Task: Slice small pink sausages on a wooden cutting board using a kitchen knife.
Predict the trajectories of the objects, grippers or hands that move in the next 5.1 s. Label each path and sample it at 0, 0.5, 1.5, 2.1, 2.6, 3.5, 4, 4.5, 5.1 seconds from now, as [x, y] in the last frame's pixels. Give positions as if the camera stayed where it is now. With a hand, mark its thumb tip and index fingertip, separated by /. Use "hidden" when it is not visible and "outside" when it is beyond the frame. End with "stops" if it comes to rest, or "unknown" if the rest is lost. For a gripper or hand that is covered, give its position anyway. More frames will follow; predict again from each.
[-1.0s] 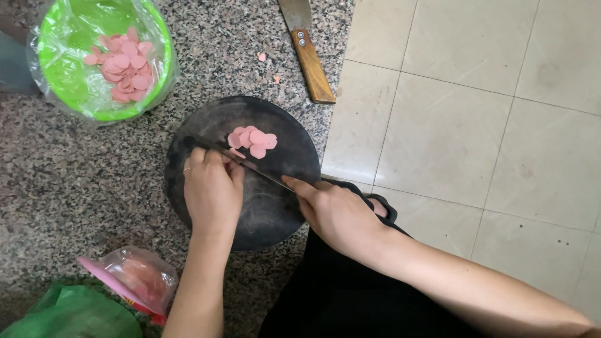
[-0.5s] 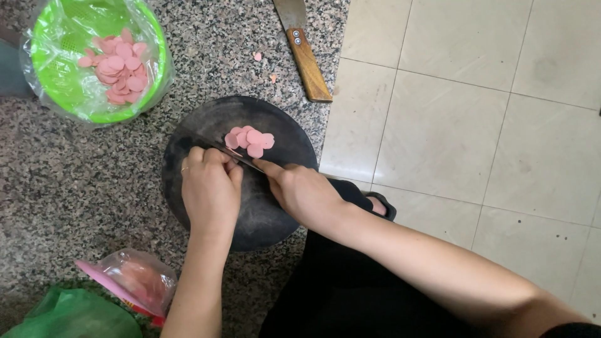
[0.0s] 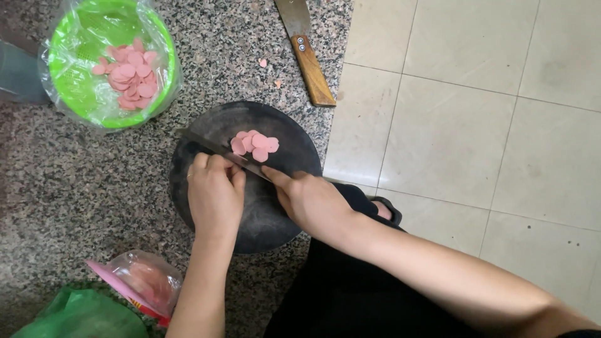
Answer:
dark-bladed kitchen knife: [239, 161] [255, 172] [255, 172] [232, 160] [239, 165] [225, 158] [247, 174] [241, 169] [224, 159]
right hand: [281, 188]/[267, 169] [300, 196]/[284, 178] [301, 198]/[285, 182] [272, 183]/[261, 168] [286, 193]/[270, 174] [267, 182]/[253, 164] [295, 201]/[278, 183] [284, 193]/[268, 176] [261, 181]/[250, 166]

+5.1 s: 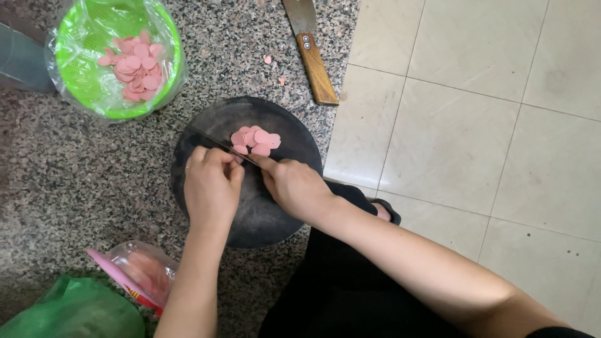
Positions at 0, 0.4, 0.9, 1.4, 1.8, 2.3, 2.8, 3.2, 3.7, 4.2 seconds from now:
dark-bladed kitchen knife: [230, 150] [250, 164] [249, 164] [223, 149] [245, 164] [245, 164] [224, 152] [252, 168] [248, 166] [221, 150]
right hand: [266, 174]/[255, 159] [293, 189]/[278, 173] [293, 191]/[277, 173] [263, 176]/[253, 159] [291, 191]/[275, 172] [290, 190]/[274, 172] [264, 177]/[252, 160] [296, 195]/[281, 177] [293, 192]/[279, 175] [261, 177]/[250, 162]

